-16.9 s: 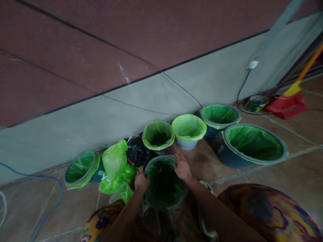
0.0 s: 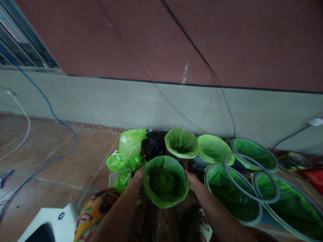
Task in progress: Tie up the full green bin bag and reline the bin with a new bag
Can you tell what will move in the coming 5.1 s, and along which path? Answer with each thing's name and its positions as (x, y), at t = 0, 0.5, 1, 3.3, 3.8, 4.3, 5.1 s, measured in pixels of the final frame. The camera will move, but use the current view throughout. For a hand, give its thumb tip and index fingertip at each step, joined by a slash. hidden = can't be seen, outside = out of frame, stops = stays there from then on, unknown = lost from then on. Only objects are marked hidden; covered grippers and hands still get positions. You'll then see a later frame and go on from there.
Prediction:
green drawstring bin bag: hidden (166, 180) (164, 181) (167, 179) (168, 188) (166, 186) (171, 186)

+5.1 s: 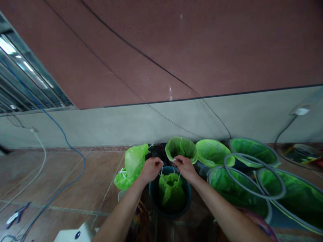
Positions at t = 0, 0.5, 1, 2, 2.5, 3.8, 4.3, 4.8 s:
left hand: (162, 162)/(163, 167) (170, 155)/(171, 155) (176, 172)/(177, 178) (166, 170)/(168, 174) (168, 170)/(168, 175) (177, 179)/(179, 183) (172, 173)/(172, 179) (171, 178)/(177, 173)
right hand: (174, 160)/(171, 162) (167, 167)/(166, 171) (179, 156)/(176, 160) (177, 170)/(179, 177) (173, 162)/(174, 171) (171, 165)/(171, 165) (176, 177)/(176, 183) (175, 175)/(171, 177)

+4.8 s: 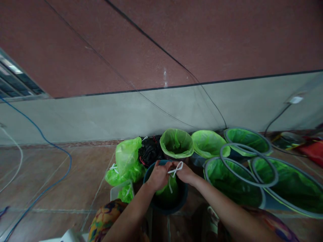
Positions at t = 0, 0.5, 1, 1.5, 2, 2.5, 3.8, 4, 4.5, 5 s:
left hand: (167, 174)/(174, 169) (168, 167)/(172, 167) (166, 166)/(169, 168) (159, 168)/(161, 172) (167, 163)/(166, 169) (172, 168)/(172, 171) (169, 169)/(170, 168) (168, 168)/(168, 168) stops
right hand: (172, 171)/(167, 173) (170, 172)/(165, 171) (174, 162)/(172, 164) (185, 167)/(183, 168) (174, 161)/(176, 169) (173, 158)/(167, 159) (174, 169)/(168, 164) (170, 169)/(169, 172) (171, 170)/(167, 170) (169, 169)/(168, 175)

